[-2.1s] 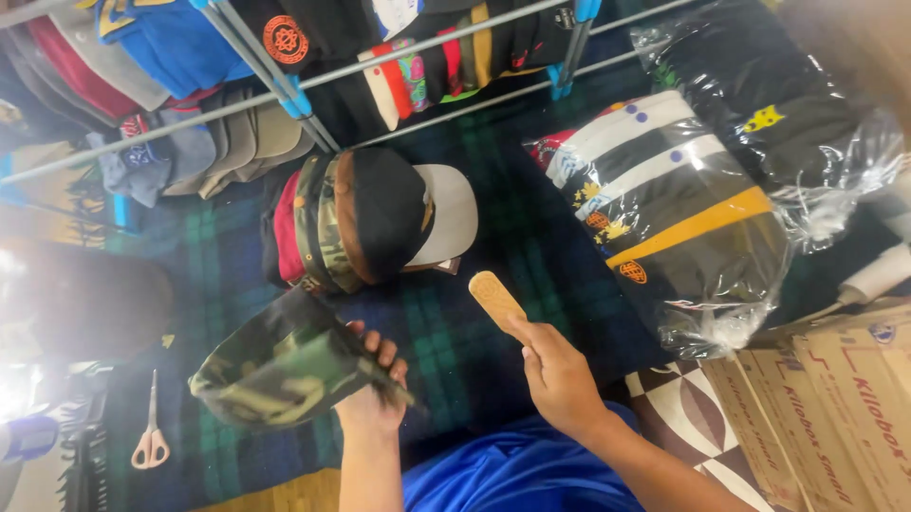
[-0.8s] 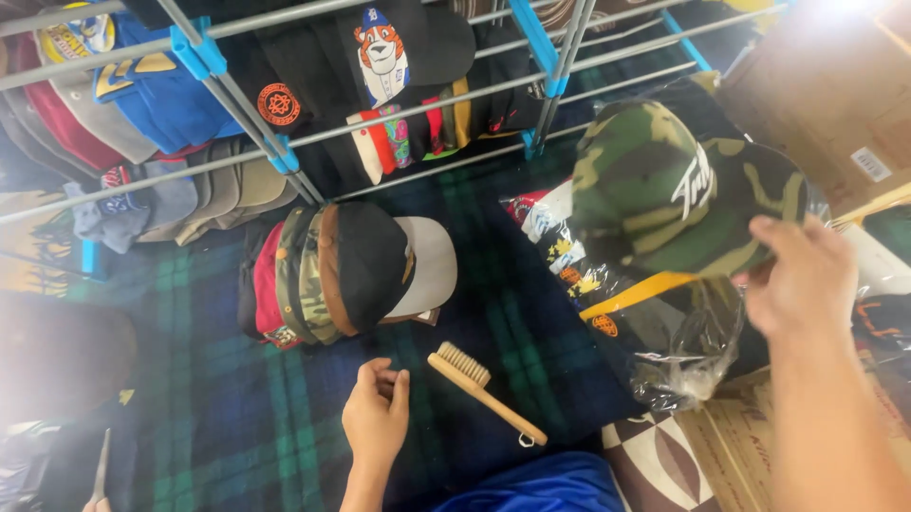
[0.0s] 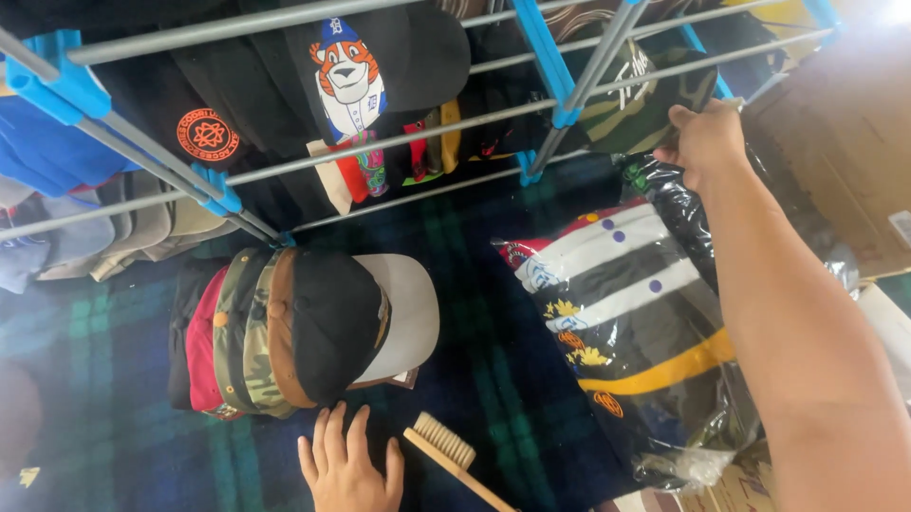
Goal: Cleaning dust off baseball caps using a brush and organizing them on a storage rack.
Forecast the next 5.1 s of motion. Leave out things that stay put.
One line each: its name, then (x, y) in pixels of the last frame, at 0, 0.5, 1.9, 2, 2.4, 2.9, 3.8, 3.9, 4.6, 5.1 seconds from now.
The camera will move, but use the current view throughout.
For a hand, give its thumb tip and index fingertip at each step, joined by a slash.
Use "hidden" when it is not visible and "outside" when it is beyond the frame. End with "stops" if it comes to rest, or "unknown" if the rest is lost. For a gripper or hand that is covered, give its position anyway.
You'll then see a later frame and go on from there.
camouflage cap with white lettering: (641, 97) (568, 76) (528, 90) (531, 88) (537, 117) stops
wooden brush: (458, 466) (458, 466) (458, 466) (458, 466) (458, 466) (458, 466) (467, 442) (472, 431) (433, 491) (426, 509)
black cap with gray brim and fish logo: (359, 323) (359, 323) (359, 323) (359, 323) (359, 323) (359, 310) (329, 433) (322, 459) (387, 463) (360, 475)
left hand: (392, 440)/(364, 410) (396, 438)/(366, 407) (395, 439)/(365, 410) (394, 440)/(366, 407) (393, 446)/(362, 413) (385, 453)/(356, 423) outside/(314, 477) outside/(292, 499) outside/(363, 496) outside/(306, 497)
right hand: (682, 112)/(681, 108) (613, 90)/(611, 97) (557, 102)/(549, 103) (576, 116)/(569, 119) (521, 222)/(526, 194) (387, 338)/(418, 287) (450, 501)/(460, 474) (459, 498)/(474, 443) outside outside

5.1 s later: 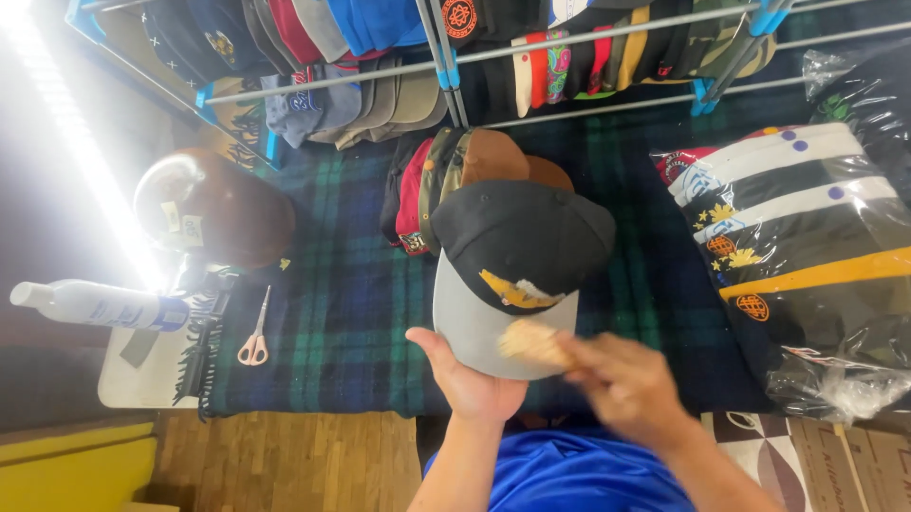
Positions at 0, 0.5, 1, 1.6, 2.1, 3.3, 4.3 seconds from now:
wooden brush: (548, 348) (610, 278) (527, 301) (505, 278) (623, 251) (527, 375) (508, 407)
black cap with gray brim and fish logo: (518, 270) (529, 292) (523, 281) (515, 297) (505, 290) (462, 315) (455, 307)
left hand: (409, 332)/(481, 265) (445, 318)/(492, 278) (497, 354)/(511, 296) (518, 369)/(492, 288) (443, 343)/(471, 286) (503, 315)/(557, 300) (566, 276)/(552, 333)
right hand: (571, 369)/(560, 338) (635, 297)/(637, 270) (559, 324)/(555, 292) (548, 305)/(533, 256) (665, 278)/(652, 232) (558, 395)/(541, 361) (542, 426)/(525, 405)

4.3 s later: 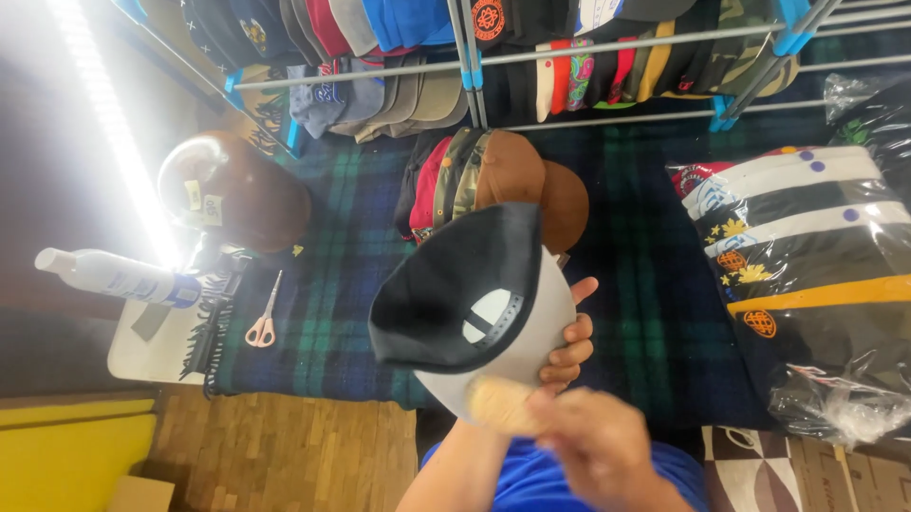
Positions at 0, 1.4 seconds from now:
wooden brush: (512, 408) (541, 320)
black cap with gray brim and fish logo: (467, 306) (508, 349)
left hand: (579, 283)/(563, 337) (566, 323)/(605, 310)
right hand: (548, 428)/(532, 405) (577, 346)/(560, 311)

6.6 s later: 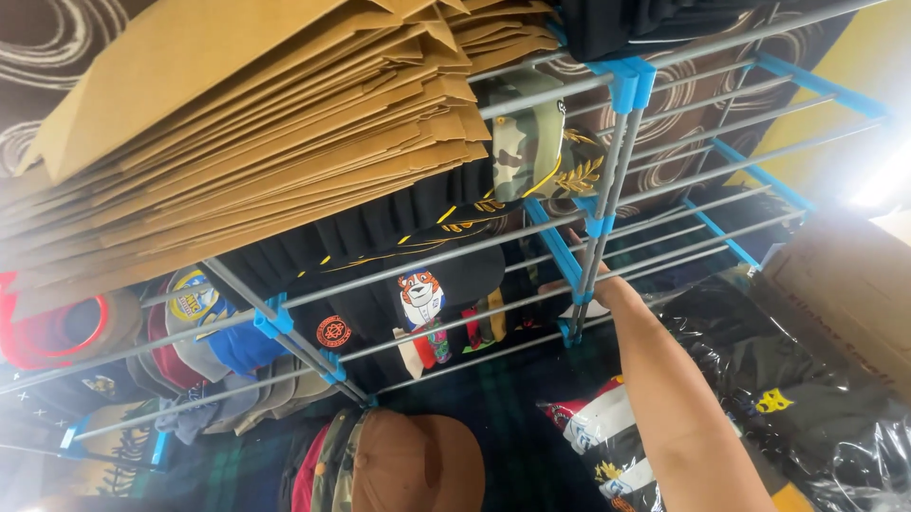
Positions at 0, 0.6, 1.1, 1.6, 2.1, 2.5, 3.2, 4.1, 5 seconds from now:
black cap with gray brim and fish logo: (548, 273) (544, 289) (575, 315) stops
brown cap with round patch: (413, 462) (413, 462) (413, 462) (421, 471) (421, 457) outside outside outside outside
right hand: (562, 256)/(586, 232) (551, 281)/(581, 240) (605, 350)/(611, 314) (457, 503)/(484, 465) (465, 462)/(479, 441) outside outside outside outside

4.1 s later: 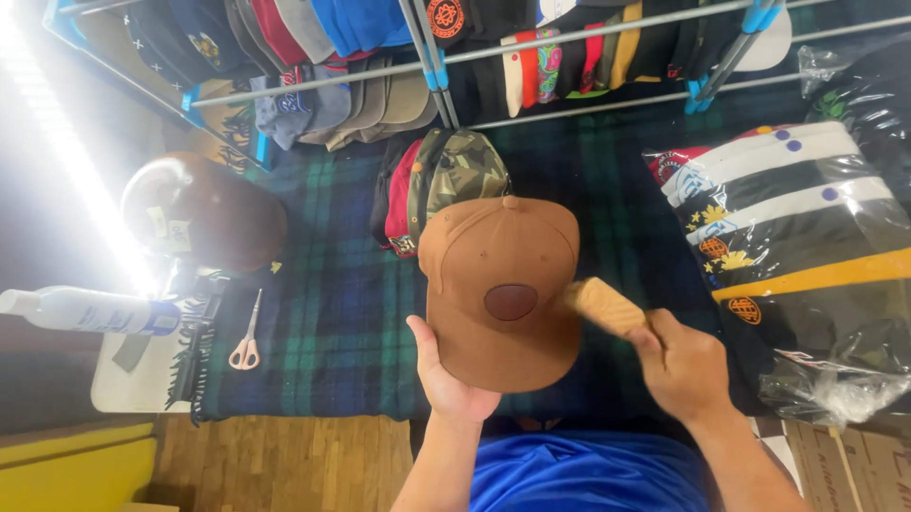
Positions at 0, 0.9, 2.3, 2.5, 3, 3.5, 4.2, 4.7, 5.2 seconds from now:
wooden brush: (615, 311) (630, 254) (601, 291) (602, 260) (615, 281) (503, 409) (508, 359) (516, 385) (516, 389)
brown cap with round patch: (501, 292) (501, 293) (508, 316) (492, 315) (503, 311) (488, 366) (467, 327) (456, 324) (447, 327)
left hand: (411, 317)/(464, 277) (417, 316)/(464, 270) (459, 401)/(478, 319) (414, 373)/(467, 312) (403, 331)/(456, 287) (518, 316)/(509, 278) (507, 304)/(544, 338) (512, 280)/(542, 293) (504, 281)/(533, 290)
right hand: (637, 330)/(646, 332) (650, 274)/(644, 290) (634, 330)/(643, 339) (627, 268)/(610, 308) (627, 295)/(609, 325) (523, 419)/(551, 413) (531, 379)/(559, 382) (539, 396)/(554, 410) (538, 409)/(565, 403)

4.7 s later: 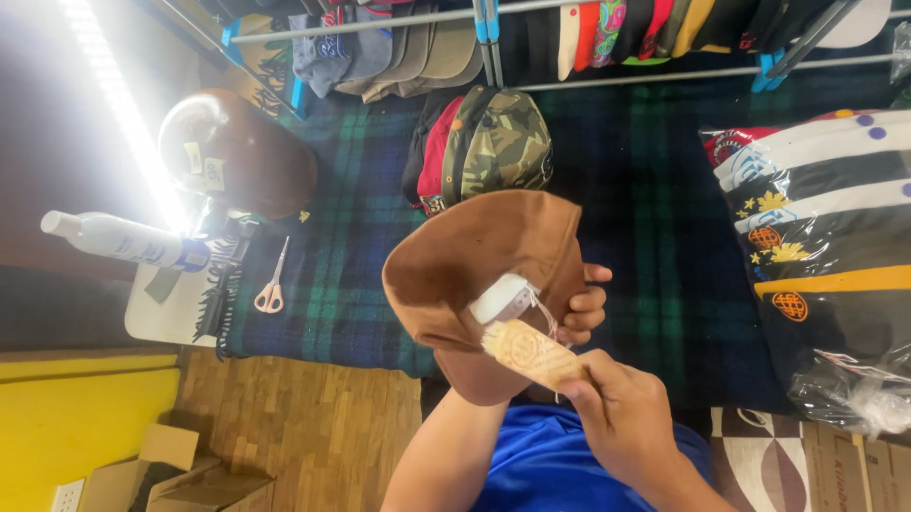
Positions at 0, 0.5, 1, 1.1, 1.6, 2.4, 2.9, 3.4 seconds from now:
wooden brush: (541, 358) (540, 362) (558, 321) (541, 362) (601, 290) hidden hidden (605, 313)
brown cap with round patch: (484, 292) (476, 293) (471, 309) (465, 309) (453, 306) (615, 218) (621, 213) (712, 206)
left hand: (549, 252)/(580, 268) (542, 252)/(573, 263) (549, 255)/(578, 270) (544, 255)/(573, 274) (539, 252)/(533, 286) (526, 263)/(531, 265) (534, 264)/(528, 274) (545, 280)/(541, 280)
right hand: (566, 372)/(577, 387) (563, 385)/(590, 381) (574, 347)/(609, 350) (581, 367)/(595, 375) (623, 328)/(622, 309) (686, 296)/(666, 270) (680, 298)/(667, 282) (782, 302)/(783, 280)

